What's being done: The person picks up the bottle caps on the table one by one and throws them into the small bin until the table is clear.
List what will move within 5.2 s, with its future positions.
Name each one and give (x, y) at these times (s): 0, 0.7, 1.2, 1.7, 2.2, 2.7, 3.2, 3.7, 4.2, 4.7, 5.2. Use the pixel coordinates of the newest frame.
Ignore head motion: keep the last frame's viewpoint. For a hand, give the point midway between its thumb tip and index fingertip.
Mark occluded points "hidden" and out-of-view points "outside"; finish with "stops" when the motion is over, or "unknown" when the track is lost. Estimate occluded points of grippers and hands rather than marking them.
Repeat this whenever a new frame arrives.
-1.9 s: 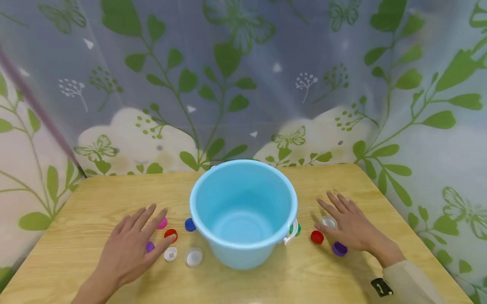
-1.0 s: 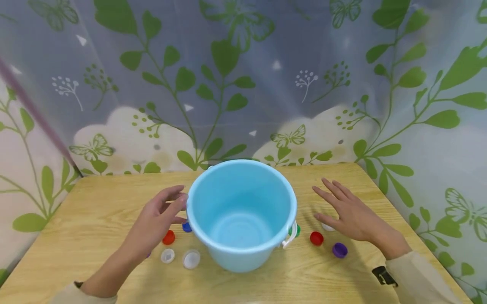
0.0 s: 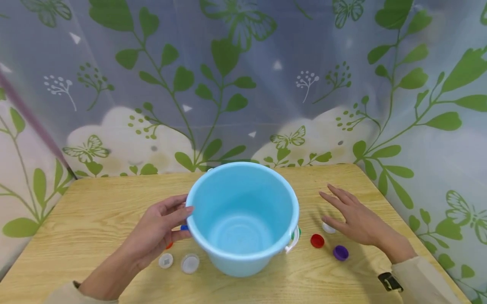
small white bottle cap: hidden (349, 227) (346, 219) (324, 189) (283, 183) (252, 199) (251, 206) (251, 210) (257, 227) stops
right hand: (318, 203) (337, 224) (335, 215) (316, 187) (277, 183) (248, 198) (246, 207) (247, 210) (248, 201) (293, 182) (320, 197)

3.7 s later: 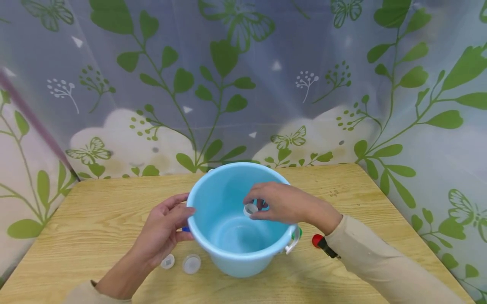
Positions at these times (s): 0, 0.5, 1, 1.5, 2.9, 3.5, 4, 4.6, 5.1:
small white bottle cap: (250, 209) (256, 226) stops
large translucent white bottle cap: (330, 227) (330, 227) (330, 227) (330, 227) (334, 227) (334, 214) (311, 180) (256, 190) (244, 203)
right hand: (248, 210) (248, 201) (294, 182) (321, 197) (325, 223) (324, 210) (303, 177) (252, 188) (238, 202)

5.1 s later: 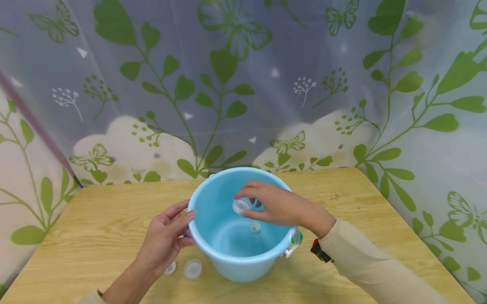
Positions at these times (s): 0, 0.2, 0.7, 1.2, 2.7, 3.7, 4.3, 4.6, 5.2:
large translucent white bottle cap: (242, 205) (243, 206) (263, 249) stops
purple bottle cap: (343, 257) (343, 257) (343, 257) (343, 257) (342, 257) (306, 180) (250, 197) (239, 207) (240, 213)
right hand: (238, 206) (239, 207) (241, 205) (293, 174) (331, 255) (299, 179) (246, 197) (235, 209) (236, 215)

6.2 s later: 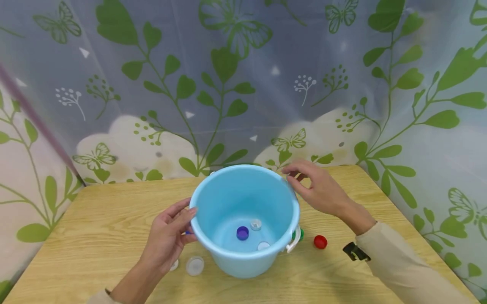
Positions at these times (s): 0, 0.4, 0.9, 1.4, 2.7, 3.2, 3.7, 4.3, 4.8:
red bottle cap: (320, 242) (320, 242) (320, 241) (320, 241) (256, 178) (241, 192) (242, 194) (247, 253) hidden
right hand: (282, 176) (308, 207) (312, 239) (312, 238) (255, 181) (240, 195) (241, 198) (270, 162) (295, 212)

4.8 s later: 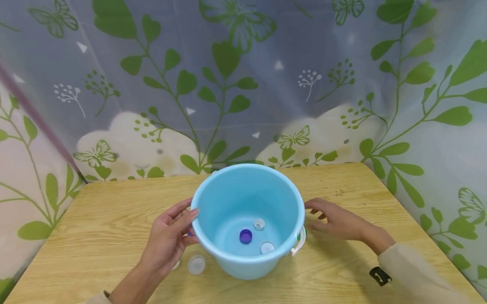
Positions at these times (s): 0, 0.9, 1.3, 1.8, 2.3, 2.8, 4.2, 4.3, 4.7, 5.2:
green bottle cap: (306, 234) (307, 233) (312, 210) (305, 183) (276, 205) (270, 245) stops
left hand: (201, 203) (201, 203) (202, 202) (201, 202) (201, 202) (201, 203) (198, 203) (194, 203) (194, 220) (210, 222)
right hand: (299, 212) (296, 233) (306, 210) (300, 186) (273, 208) (271, 211) (289, 188) stops

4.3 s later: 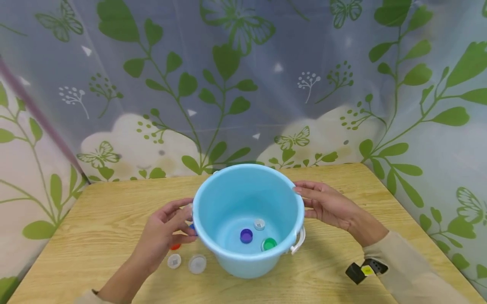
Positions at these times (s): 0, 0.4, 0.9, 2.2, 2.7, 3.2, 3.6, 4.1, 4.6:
blue bottle cap: (193, 228) (193, 228) hidden (205, 181) (240, 194) (239, 201) (234, 223) stops
left hand: (195, 202) (195, 220) (211, 222) (211, 180) (247, 194) (247, 200) (246, 198) (225, 174) (171, 202)

